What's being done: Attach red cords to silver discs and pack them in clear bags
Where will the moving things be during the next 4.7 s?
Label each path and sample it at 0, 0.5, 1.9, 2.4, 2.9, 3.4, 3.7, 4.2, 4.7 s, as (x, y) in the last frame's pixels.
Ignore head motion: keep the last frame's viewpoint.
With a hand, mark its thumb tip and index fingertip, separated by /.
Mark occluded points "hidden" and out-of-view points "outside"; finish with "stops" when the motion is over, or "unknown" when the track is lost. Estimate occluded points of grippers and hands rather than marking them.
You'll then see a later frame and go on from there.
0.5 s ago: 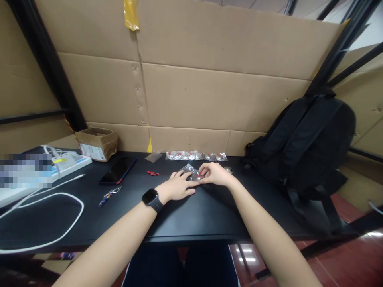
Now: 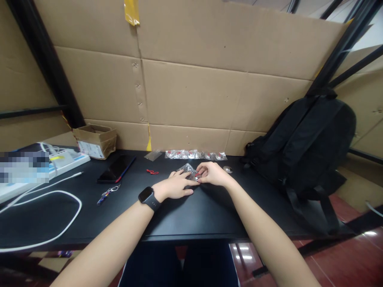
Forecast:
silver discs with red cords: (197, 175) (194, 175) (188, 169) (188, 169) (187, 170) (189, 172) (188, 169) (189, 172) (189, 177)
left hand: (193, 192)/(200, 184) (191, 189)/(196, 182) (179, 188)/(190, 185) (183, 179)/(188, 176) (187, 186)/(187, 174) (185, 173)/(185, 176) (183, 170)/(184, 172) (181, 174)/(181, 171) (182, 176)/(186, 176)
right hand: (199, 182)/(197, 173) (200, 180)/(197, 174) (188, 174)/(189, 166) (192, 177)/(191, 176) (195, 175)/(194, 175) (195, 175)/(193, 175) (197, 170)/(195, 171) (196, 173)/(195, 170) (199, 176)/(191, 175)

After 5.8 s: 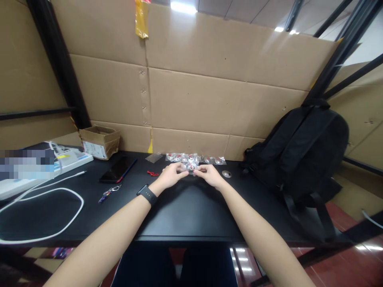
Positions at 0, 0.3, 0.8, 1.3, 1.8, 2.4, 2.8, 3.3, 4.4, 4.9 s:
clear plastic bag: (191, 166) (191, 164) (207, 156) (208, 158) (219, 160) stops
silver discs with red cords: (191, 166) (191, 164) (207, 156) (208, 158) hidden hidden hidden hidden hidden hidden
clear plastic bag: (154, 158) (154, 158) (154, 158) (153, 156) (166, 162) (183, 169) stops
silver disc: (226, 174) (226, 174) (226, 174) (226, 174) (226, 174) (224, 174) (219, 172) (202, 163) (186, 163) (187, 165)
red cord: (154, 175) (154, 175) (154, 175) (154, 175) (154, 175) (156, 174) (158, 174) (170, 165) (188, 165) (189, 166)
right hand: (193, 172)/(195, 176) (193, 172)/(196, 168) (207, 158)/(210, 157) (206, 161)/(210, 155) (222, 174)/(222, 166) (225, 178)/(224, 171) (219, 175)/(221, 166) (211, 164)/(209, 158) (192, 172)/(194, 162) (191, 172)/(193, 167)

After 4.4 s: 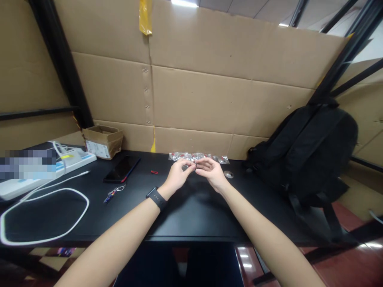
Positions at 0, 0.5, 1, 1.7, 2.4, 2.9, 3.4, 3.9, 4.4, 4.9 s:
silver disc: (196, 163) (195, 166) (196, 168) (195, 169) (193, 177) (205, 178) (208, 178) stops
silver disc: (229, 175) (229, 175) (229, 175) (229, 175) (229, 175) (229, 173) (229, 172) (229, 173) (205, 161) (194, 164)
red cord: (193, 164) (194, 165) (195, 168) (192, 170) (194, 176) (207, 175) (210, 175) (210, 175) (210, 175) hidden
red cord: (154, 172) (154, 172) (154, 172) (154, 172) (154, 172) (156, 172) (157, 173) (184, 165) (197, 167) (192, 164)
left hand: (195, 166)/(195, 167) (195, 166)/(195, 167) (197, 167)/(197, 169) (193, 165)/(194, 164) (195, 183)/(193, 176) (169, 171)/(173, 163) (157, 174)/(156, 173) (188, 168)/(187, 167) (199, 170)/(196, 169) (197, 167)/(194, 165)
right hand: (197, 172)/(200, 162) (196, 172)/(198, 166) (198, 168)/(197, 168) (199, 171)/(197, 172) (199, 175)/(198, 176) (210, 171)/(210, 173) (228, 178)/(224, 168) (228, 177)/(226, 170) (209, 166)/(209, 157) (197, 170)/(198, 159)

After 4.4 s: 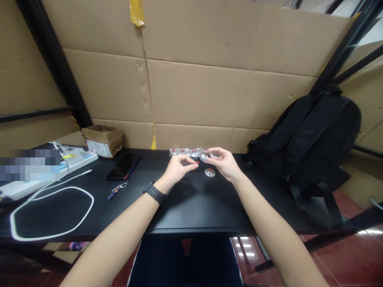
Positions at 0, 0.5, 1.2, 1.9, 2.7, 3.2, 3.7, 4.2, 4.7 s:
silver disc: (210, 172) (210, 172) (210, 172) (210, 172) (210, 172) (209, 172) (209, 172) (208, 173) (204, 163)
silver disc: (204, 156) (194, 160) (194, 162) (194, 162) (194, 163) (195, 165) (195, 172) (192, 175) (193, 171)
red cord: (211, 170) hidden hidden hidden hidden hidden hidden (209, 169) (208, 158)
red cord: (197, 163) (192, 160) (192, 162) (193, 162) (194, 162) (196, 163) (197, 166) (190, 171) (193, 167)
left hand: (198, 166)/(195, 164) (196, 163)/(194, 160) (196, 164)/(193, 163) (195, 162)/(188, 158) (194, 163)/(189, 161) (192, 162)/(193, 157) (197, 170)/(197, 173) (191, 173)/(191, 174) (193, 167)/(192, 168)
right hand: (209, 161)/(209, 153) (197, 165)/(198, 155) (196, 168)/(195, 158) (196, 166)/(195, 158) (198, 163)/(196, 163) (198, 163)/(197, 165) (201, 165)/(199, 167) (211, 172)/(209, 173) (207, 162)/(207, 163)

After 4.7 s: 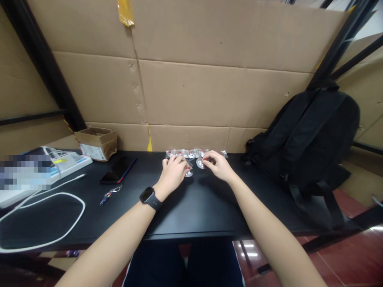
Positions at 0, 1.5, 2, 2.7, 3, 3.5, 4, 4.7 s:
silver disc: (200, 163) (194, 164) (192, 165) (192, 165) (200, 160) (203, 169) (199, 172) (196, 174)
silver disc: (189, 172) (192, 164) (191, 165) (192, 165) (199, 160) (202, 169) (199, 171) (196, 174)
red cord: (205, 159) (196, 160) (195, 166) (197, 166) (203, 158) (205, 167) (201, 169) (198, 171)
left hand: (189, 168)/(188, 169) (190, 163)/(191, 164) (189, 166)/(190, 164) (180, 167)/(183, 158) (185, 177)/(190, 171) (193, 185)/(198, 178) (193, 187)/(200, 181) (194, 190)/(200, 183)
right hand: (203, 162)/(203, 163) (196, 164)/(197, 163) (194, 167)/(192, 158) (193, 172)/(192, 160) (200, 168)/(200, 155) (204, 175)/(201, 164) (199, 178)/(200, 169) (199, 177)/(199, 173)

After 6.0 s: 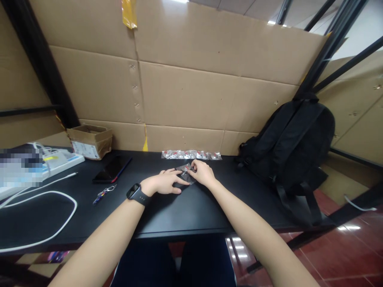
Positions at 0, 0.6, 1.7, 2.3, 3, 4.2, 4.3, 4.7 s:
clear plastic bag: (186, 173) (185, 172) (186, 172) (184, 174) (185, 176) (185, 170) (190, 167) (217, 154)
silver disc: (188, 169) (185, 170) (186, 172) (184, 174) (185, 176) (186, 170) (191, 167) (217, 154)
silver disc: (187, 169) (185, 170) (186, 172) (184, 174) (185, 176) (186, 170) (191, 167) (217, 154)
left hand: (179, 192)/(188, 184) (178, 175)/(183, 167) (179, 175)/(179, 166) (184, 178)/(182, 173) (180, 180)/(178, 177) (180, 174)/(182, 164) (181, 174)/(182, 164) (186, 173)/(189, 165)
right hand: (189, 172)/(192, 168) (191, 176)/(190, 170) (194, 175)/(191, 167) (195, 180)/(188, 167) (189, 183)/(184, 176) (190, 176)/(189, 166) (193, 171)/(194, 162) (213, 156)/(214, 151)

